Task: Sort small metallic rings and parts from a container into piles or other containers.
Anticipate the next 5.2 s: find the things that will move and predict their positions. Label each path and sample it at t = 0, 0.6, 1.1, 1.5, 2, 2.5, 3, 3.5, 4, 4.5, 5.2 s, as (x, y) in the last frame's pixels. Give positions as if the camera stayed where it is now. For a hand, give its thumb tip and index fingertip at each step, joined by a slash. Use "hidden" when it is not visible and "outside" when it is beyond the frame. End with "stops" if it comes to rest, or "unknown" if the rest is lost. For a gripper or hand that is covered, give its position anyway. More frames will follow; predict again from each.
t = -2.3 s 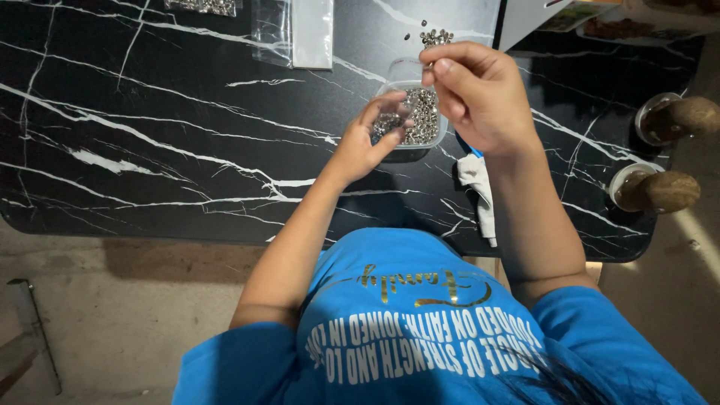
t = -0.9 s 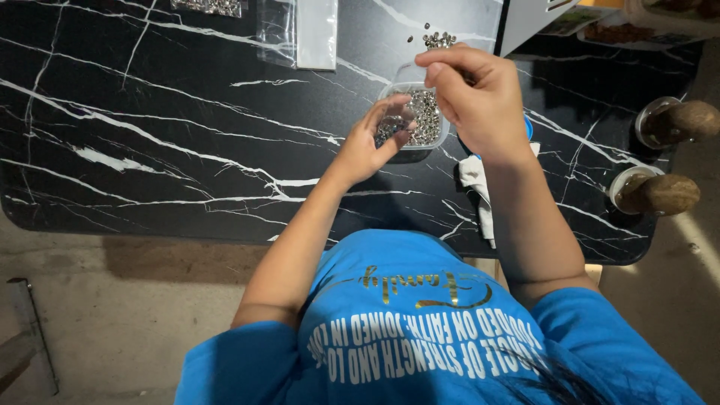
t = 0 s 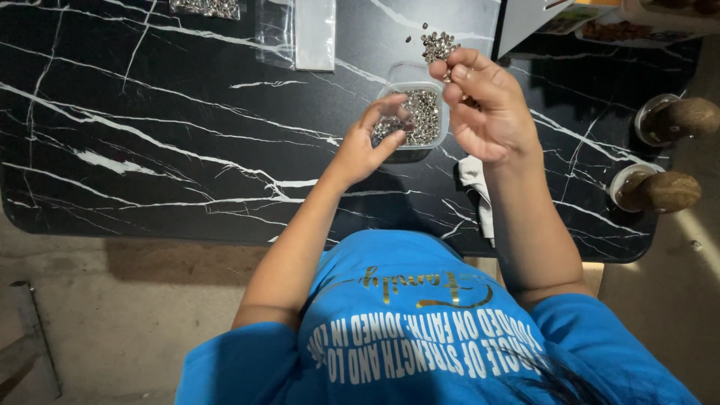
handful of small metal rings and parts: (459, 85) (461, 59) (455, 54) (461, 64) (467, 75) (469, 103) (466, 88) (462, 69) (460, 73) (471, 71) (462, 90)
right hand: (460, 71)/(457, 62) (441, 57)/(431, 51) (435, 51)/(425, 50) (437, 44)/(419, 46) (488, 46)/(451, 36) (459, 81)/(449, 70) (457, 80)/(449, 68) (436, 56)/(430, 41) (433, 56)/(424, 43) (490, 33)/(449, 33) (461, 71)/(447, 62)

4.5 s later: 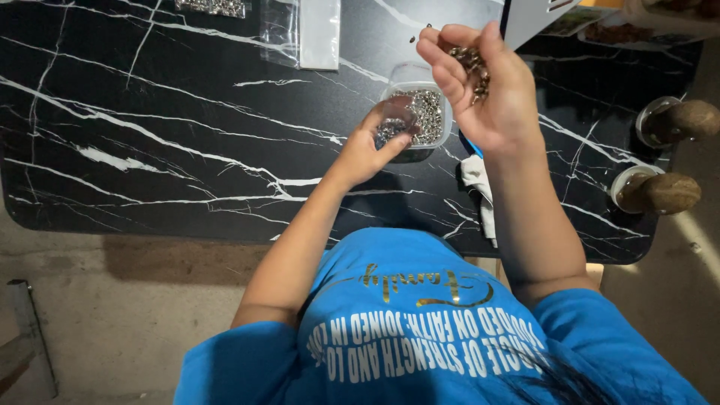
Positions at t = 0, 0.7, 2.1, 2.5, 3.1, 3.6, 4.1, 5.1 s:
handful of small metal rings and parts: (472, 70) (463, 89) hidden hidden (473, 90) (470, 102) (467, 78) hidden
right hand: (492, 31)/(451, 31) (462, 69)/(449, 60) (417, 78)/(412, 56) (429, 72)/(418, 48) (471, 73)/(452, 48) (472, 70)/(458, 63) (440, 74)/(428, 64) (420, 74)/(410, 62)

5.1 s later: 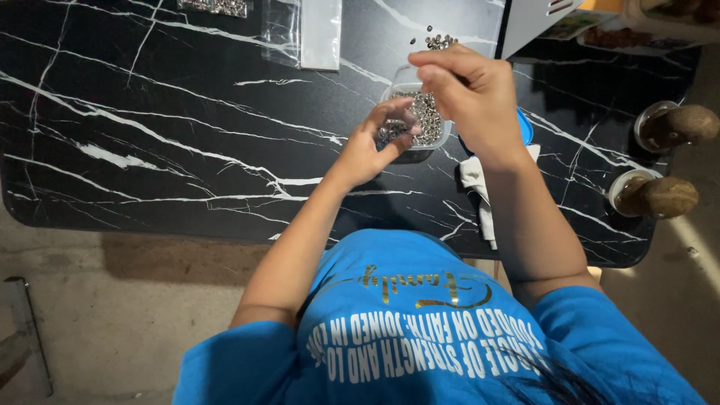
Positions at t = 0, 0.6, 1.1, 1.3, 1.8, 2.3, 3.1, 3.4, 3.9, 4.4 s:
handful of small metal rings and parts: hidden (469, 92) (471, 97) (468, 89) (461, 68) (469, 87) (463, 78) (461, 89) (470, 100) hidden
right hand: (423, 74)/(413, 62) (467, 70)/(445, 53) (472, 67)/(464, 64) (465, 61)/(454, 56) (431, 63)/(421, 55) (468, 57)/(447, 41) (461, 50)/(449, 53) (474, 56)/(451, 49) (468, 63)/(454, 59) (420, 71)/(412, 60)

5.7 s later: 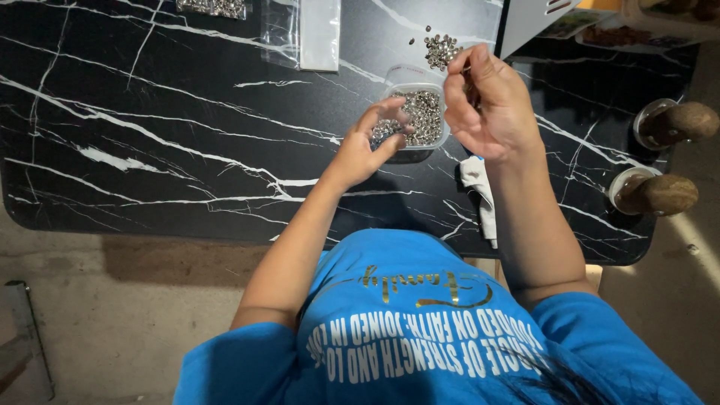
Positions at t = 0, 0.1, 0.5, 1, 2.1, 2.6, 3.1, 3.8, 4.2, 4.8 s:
handful of small metal rings and parts: (472, 94) (473, 92) (464, 87) (453, 81) (470, 76) (465, 93) hidden hidden (463, 79) (472, 82)
right hand: (489, 46)/(457, 67) (488, 52)/(461, 72) (454, 63)/(433, 51) (418, 76)/(412, 64) (477, 74)/(465, 41) (465, 67)/(457, 57) (452, 54)/(441, 66) (453, 46)/(430, 45) (479, 56)/(454, 44) (490, 59)/(469, 73)

